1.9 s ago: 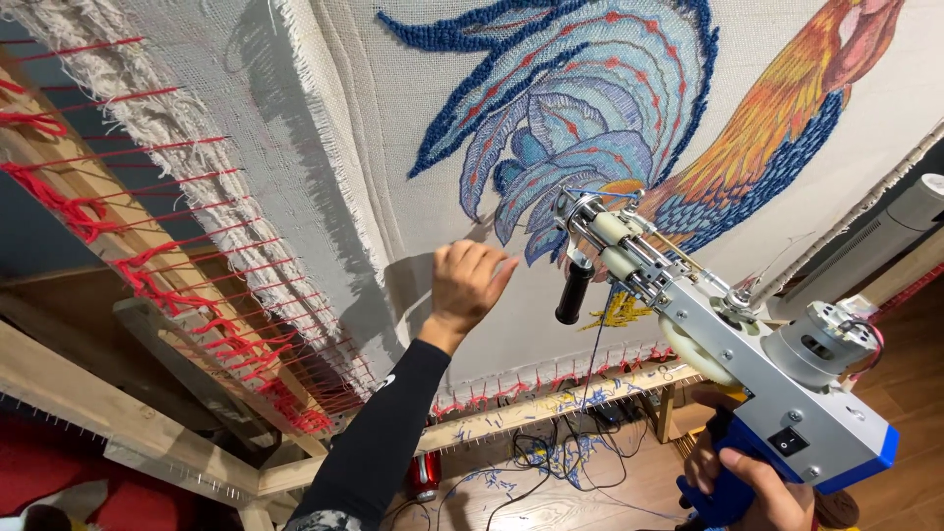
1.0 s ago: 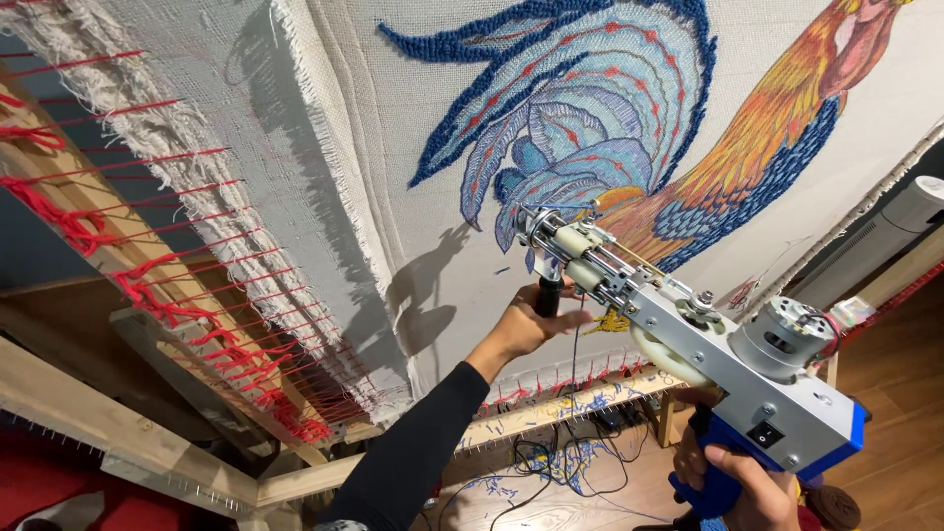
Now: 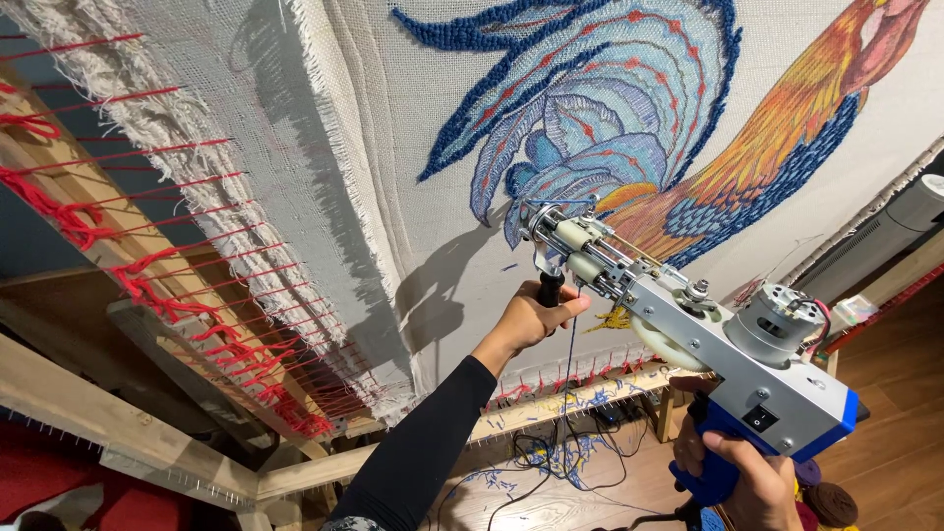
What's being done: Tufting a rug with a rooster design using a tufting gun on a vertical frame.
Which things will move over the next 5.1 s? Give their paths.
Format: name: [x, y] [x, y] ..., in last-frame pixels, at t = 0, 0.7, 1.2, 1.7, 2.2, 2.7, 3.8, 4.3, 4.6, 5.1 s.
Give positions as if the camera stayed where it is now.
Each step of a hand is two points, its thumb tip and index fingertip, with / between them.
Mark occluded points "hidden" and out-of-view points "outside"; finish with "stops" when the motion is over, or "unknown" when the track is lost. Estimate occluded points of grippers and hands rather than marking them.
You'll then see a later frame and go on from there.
silver and blue tufting gun: [704, 339] [647, 316] [637, 306] [663, 318] [745, 344] [723, 348] [671, 335] [711, 356] [710, 343] [697, 331]
left hand: [587, 303]/[583, 306] [562, 261]/[556, 275] [555, 251]/[553, 258] [561, 268]/[547, 275] [612, 288]/[613, 292] [605, 298]/[603, 308] [580, 285]/[578, 289] [585, 299]/[581, 288] [578, 282]/[579, 273] [580, 275]/[573, 267]
right hand: [711, 438]/[688, 399] [633, 397]/[626, 373] [620, 387]/[610, 368] [654, 406]/[639, 373] [758, 469]/[722, 399] [729, 454]/[711, 415] [668, 429]/[657, 407] [717, 467]/[690, 411] [718, 452]/[702, 402] [700, 438]/[671, 381]

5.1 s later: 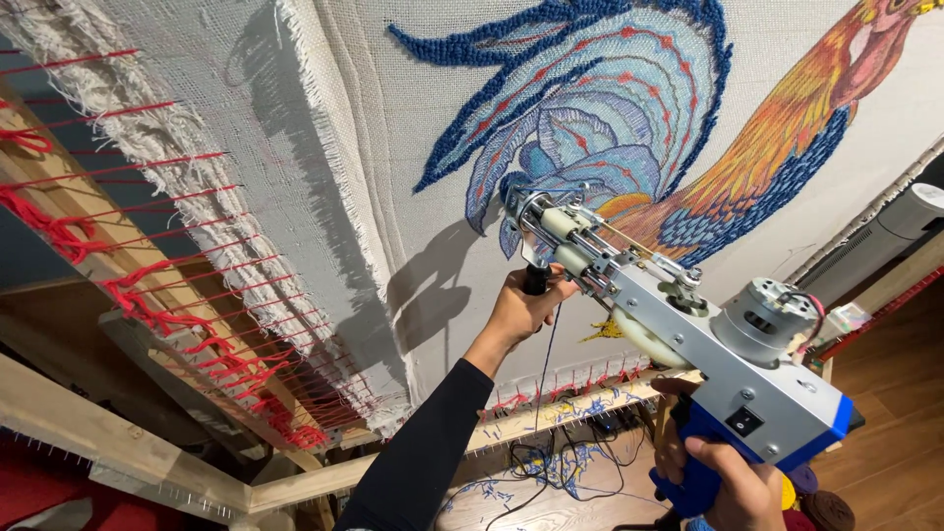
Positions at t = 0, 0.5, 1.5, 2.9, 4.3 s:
silver and blue tufting gun: [690, 339] [638, 317] [730, 351] [653, 321] [759, 336]
left hand: [574, 284]/[568, 277] [547, 257]/[537, 272] [591, 287]/[592, 287] [553, 265]/[547, 278] [619, 278]/[624, 279]
right hand: [695, 445]/[666, 389] [624, 398]/[615, 383] [734, 465]/[700, 404] [641, 415]/[622, 390] [774, 464]/[734, 411]

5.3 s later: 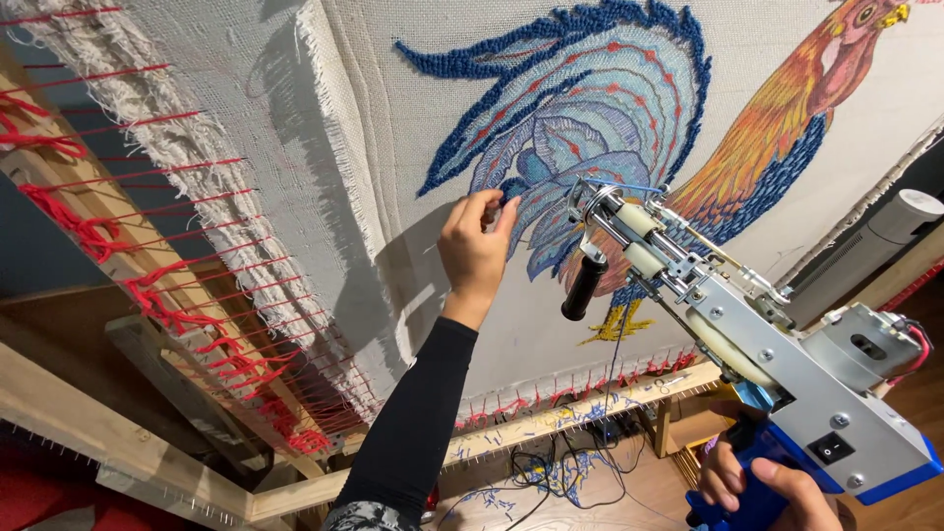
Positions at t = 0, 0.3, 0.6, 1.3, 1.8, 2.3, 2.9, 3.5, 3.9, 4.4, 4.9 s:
silver and blue tufting gun: [760, 347] [753, 353] [747, 355] [719, 341] [707, 336] [696, 328] [700, 332] [675, 321] [633, 313] [636, 310] [675, 325]
left hand: [515, 201]/[498, 196] [509, 199]/[504, 200] [525, 238]/[518, 241] [592, 288]/[593, 283] [589, 288]/[579, 293] [583, 284]/[577, 286] [584, 285]/[575, 280] [575, 272]/[571, 280] [550, 259]/[543, 275] [553, 254]/[539, 277] [571, 274]/[557, 287]
right hand: [768, 470]/[732, 413] [764, 475]/[726, 413] [761, 474]/[717, 437] [730, 449]/[687, 394] [716, 436]/[682, 390] [706, 422]/[676, 387] [715, 432]/[686, 384] [679, 411]/[663, 387] [617, 387]/[612, 372] [620, 384]/[615, 374] [672, 410]/[669, 403]

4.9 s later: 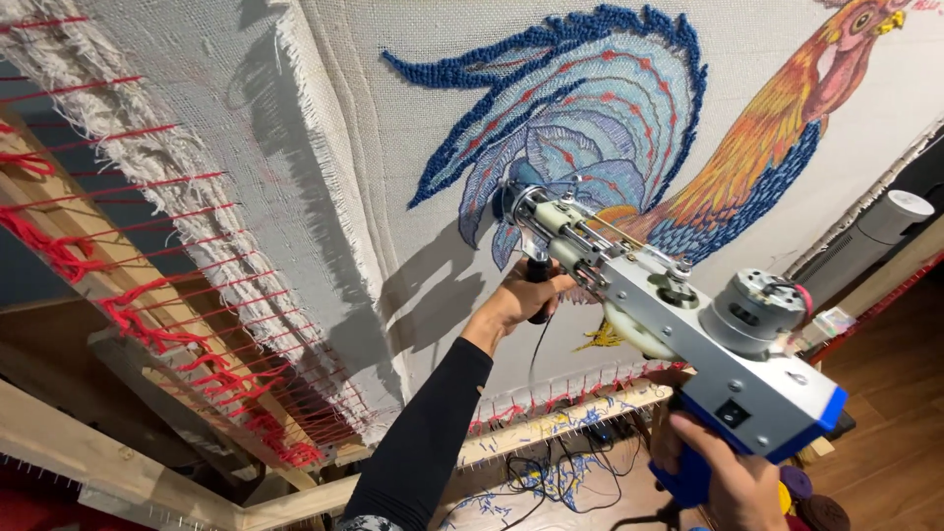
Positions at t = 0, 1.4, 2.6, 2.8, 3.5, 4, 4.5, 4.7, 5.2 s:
silver and blue tufting gun: [683, 333] [709, 341] [652, 298] [654, 299] [745, 329] [764, 328] [783, 332] [782, 328] [739, 332]
left hand: [573, 280]/[559, 293] [588, 290]/[590, 301] [564, 246]/[559, 260] [564, 244]/[564, 254] [613, 286]/[611, 279] [627, 279]/[624, 280] [633, 273]/[635, 276] [627, 267]/[633, 261] [614, 291]/[608, 296]
right hand: [681, 423]/[678, 414] [717, 432]/[687, 391] [644, 376]/[632, 365] [647, 375]/[636, 363] [756, 437]/[716, 383] [773, 441]/[725, 389] [796, 445]/[748, 387] [797, 442]/[756, 385] [757, 424]/[726, 387]

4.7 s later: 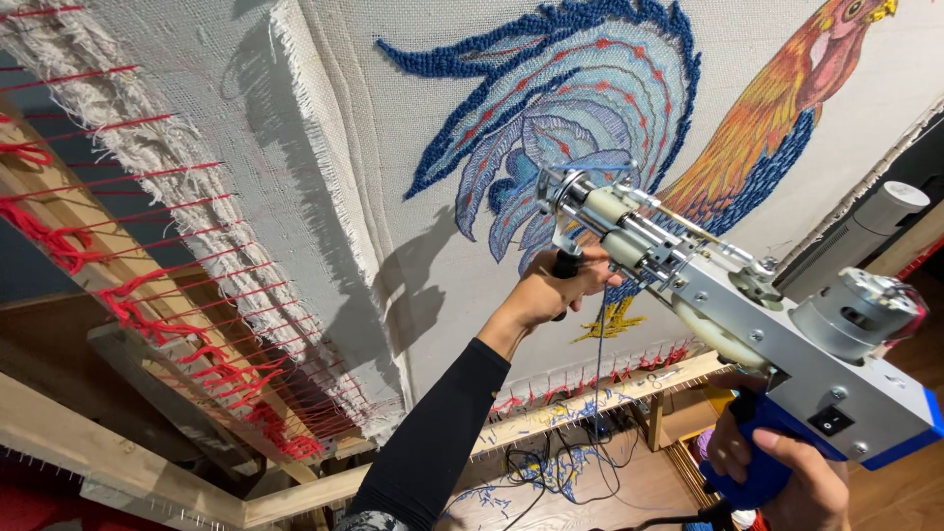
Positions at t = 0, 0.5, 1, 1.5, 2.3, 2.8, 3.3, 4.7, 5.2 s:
silver and blue tufting gun: [755, 327] [715, 331] [712, 323] [649, 294] [603, 292] [686, 309] [705, 322] [471, 364] [472, 366]
left hand: [604, 268]/[612, 261] [594, 291]/[589, 297] [594, 291]/[587, 291] [567, 256]/[560, 267] [543, 247]/[530, 263] [569, 270]/[573, 282] [570, 288]/[577, 292] [397, 357]/[395, 366] [399, 352]/[397, 357]
right hand: [770, 440]/[733, 384] [731, 423]/[703, 386] [725, 417]/[704, 390] [687, 389]/[690, 346] [665, 364]/[654, 321] [771, 393]/[774, 371] [783, 425]/[747, 369] [506, 203]/[514, 207] [511, 207]/[521, 210]

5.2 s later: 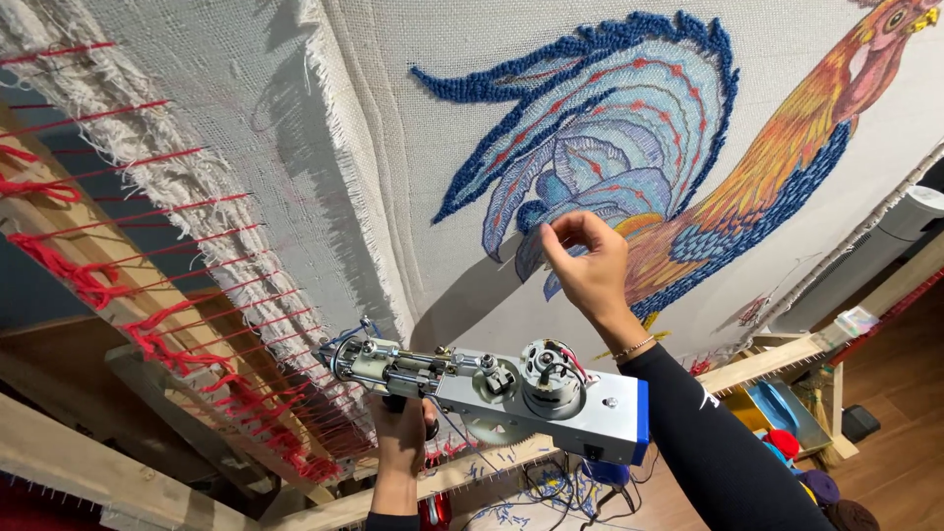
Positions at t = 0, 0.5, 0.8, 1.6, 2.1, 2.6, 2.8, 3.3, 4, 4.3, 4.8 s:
silver and blue tufting gun: [494, 395] [494, 408] [493, 415] [494, 428] [493, 426] [542, 398] [582, 385] [735, 408] [785, 421] [797, 422] [800, 379]
left hand: [416, 380]/[415, 384] [415, 386]/[417, 377] [418, 389]/[423, 373] [419, 391]/[427, 376] [420, 395]/[428, 378] [451, 381]/[454, 394] [483, 371]/[486, 381] [600, 370]/[597, 356] [637, 361]/[634, 359] [646, 367]/[641, 366] [646, 339]/[648, 344]
right hand: [542, 232]/[552, 235] [549, 214]/[550, 218] [538, 245]/[546, 240] [518, 242]/[527, 236] [533, 264]/[540, 261] [670, 360]/[629, 365] [748, 492]/[677, 429] [774, 493]/[761, 456] [823, 508]/[779, 477] [833, 507]/[785, 478] outside/[855, 442]

